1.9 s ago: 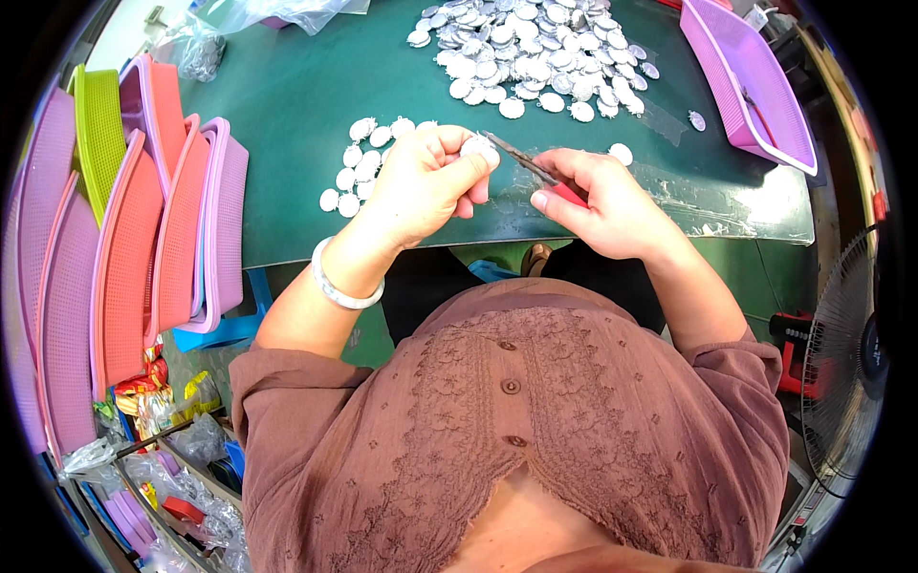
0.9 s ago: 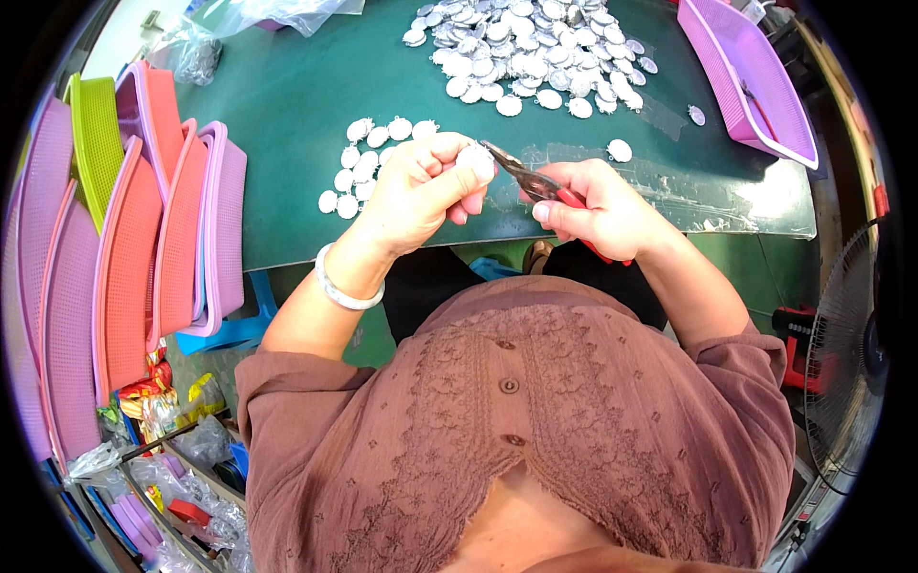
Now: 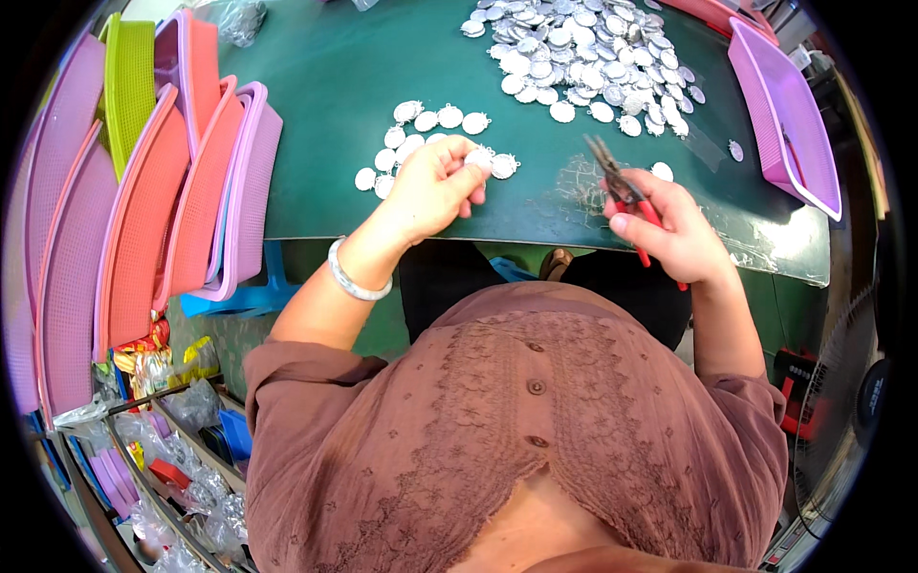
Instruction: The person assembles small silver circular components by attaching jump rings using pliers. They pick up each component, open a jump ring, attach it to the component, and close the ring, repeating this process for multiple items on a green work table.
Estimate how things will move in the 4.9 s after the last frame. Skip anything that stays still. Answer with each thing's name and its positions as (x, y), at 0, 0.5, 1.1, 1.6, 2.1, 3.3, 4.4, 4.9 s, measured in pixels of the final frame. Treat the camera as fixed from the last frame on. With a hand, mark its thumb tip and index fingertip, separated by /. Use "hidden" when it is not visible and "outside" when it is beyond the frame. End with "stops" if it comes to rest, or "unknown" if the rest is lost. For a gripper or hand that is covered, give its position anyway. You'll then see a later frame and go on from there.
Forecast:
red-handled pliers: (628, 198) (641, 197) (643, 194) (644, 197) (739, 186) (732, 181) stops
silver round pendant: (661, 172) (661, 172) (661, 172) (661, 172) (661, 172) (648, 168) (498, 152) (498, 152)
left hand: (489, 160)/(487, 170) (409, 120)/(415, 96) (414, 112)/(413, 93) (416, 118)/(411, 101) (424, 175)/(428, 114) (464, 134)/(477, 106) (488, 145)/(491, 126) (473, 154)/(476, 134)
right hand: (613, 221)/(605, 194) (625, 219)/(624, 205) (632, 221)/(621, 195) (634, 222)/(622, 194) (721, 197)/(732, 160) (652, 173)/(649, 160) (584, 128)/(573, 114) (554, 136)/(568, 131)

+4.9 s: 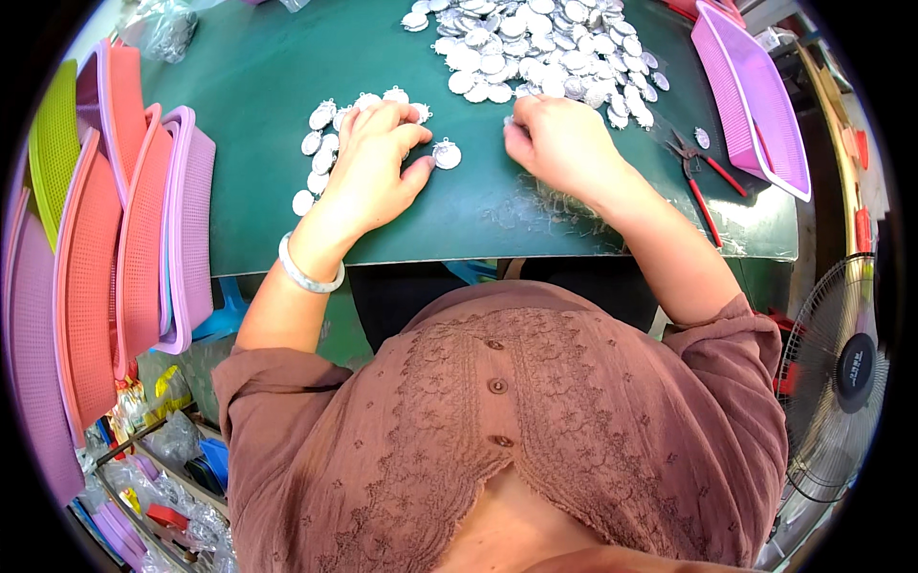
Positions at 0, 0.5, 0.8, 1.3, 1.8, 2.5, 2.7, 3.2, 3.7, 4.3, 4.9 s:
red-handled pliers: (700, 172) (700, 172) (700, 172) (699, 167) (687, 167) (640, 189) (604, 194) (581, 200) (577, 202) (568, 194) (597, 160)
silver round pendant: (511, 125) (502, 150) (492, 161) (493, 161) (483, 156) (509, 155) (505, 155) (496, 162) (497, 170) (488, 165) (431, 187)
left hand: (421, 162)/(423, 139) (434, 167)/(433, 136) (436, 170)/(434, 138) (462, 176)/(452, 142) (478, 164)/(470, 151) (517, 157)/(518, 153) (514, 156)/(518, 159) (507, 162)/(511, 171) (511, 169)/(511, 180) (497, 162)/(503, 164) (440, 185)/(434, 173)
right hand: (508, 135)/(523, 127) (522, 159)/(518, 137) (499, 179)/(508, 155) (681, 171)/(694, 152) (685, 194)/(711, 156) (631, 205)/(630, 172) (587, 211)/(589, 184) (568, 219)/(568, 194) (558, 219)/(578, 216) (552, 212)/(561, 194) (581, 184)/(585, 165)

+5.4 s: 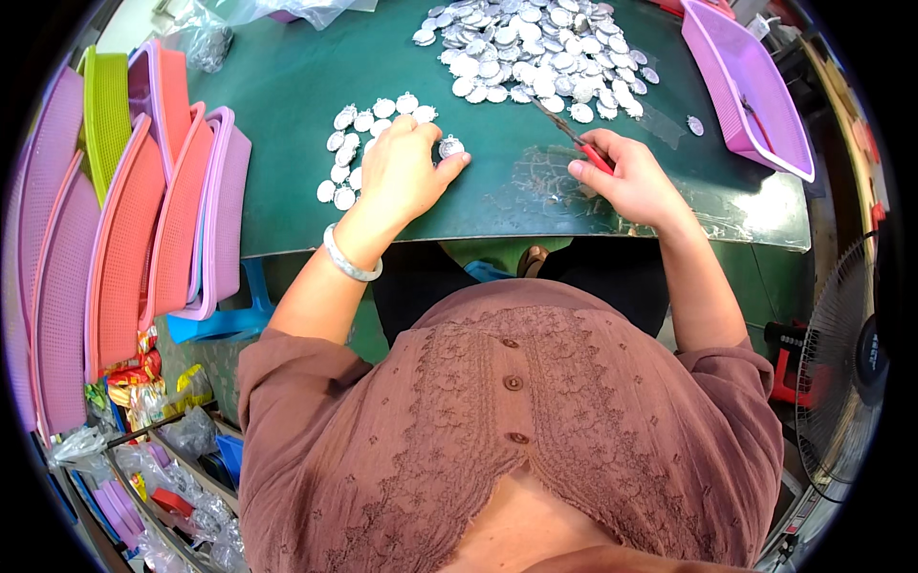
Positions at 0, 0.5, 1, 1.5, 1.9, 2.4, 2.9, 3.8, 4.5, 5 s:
silver round pendant: (463, 86) (463, 86) (471, 122) (474, 147) stops
silver round pendant: hidden (492, 95) (492, 95) (492, 95) (492, 95) (469, 121) (460, 127) (447, 135) (449, 134) hidden
silver round pendant: hidden hidden (497, 96) (497, 96) (497, 96) (497, 96) (497, 96) (497, 96) (497, 96) (481, 118)
left hand: (453, 156)/(431, 138) (467, 111)/(450, 82) (460, 123)/(452, 118) (466, 149)/(450, 144) (491, 115)/(467, 100) (451, 114)/(477, 101) (461, 115)/(474, 104) (418, 136)/(438, 126) (417, 143)/(438, 135) (485, 122)/(465, 109)

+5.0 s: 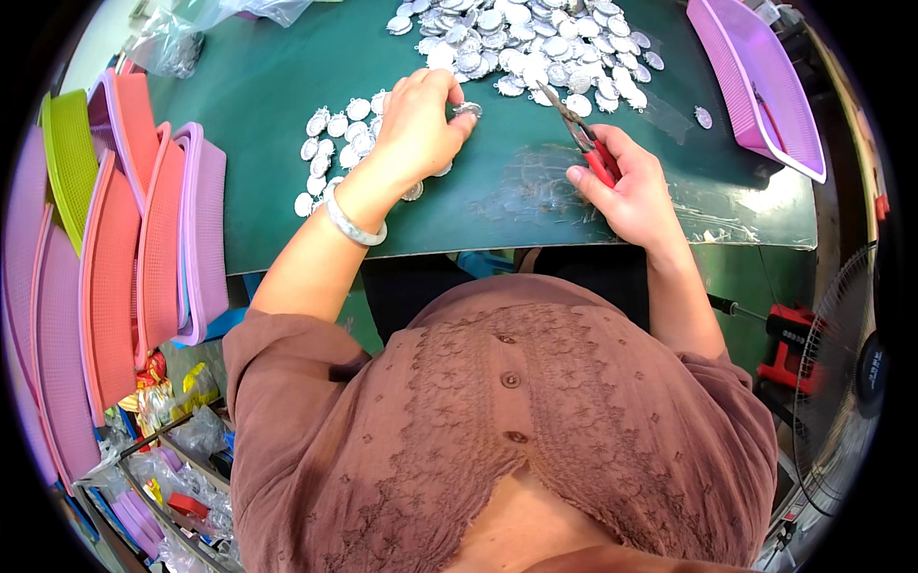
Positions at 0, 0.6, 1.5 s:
red-handled pliers: (592, 149) (589, 146) (574, 172)
silver round pendant: (468, 112) (481, 120) (492, 135)
left hand: (472, 116)/(449, 103) (473, 130)/(475, 100) (509, 135)/(503, 140)
right hand: (571, 174)/(584, 142) (570, 174)/(582, 141) (556, 197)/(573, 190)

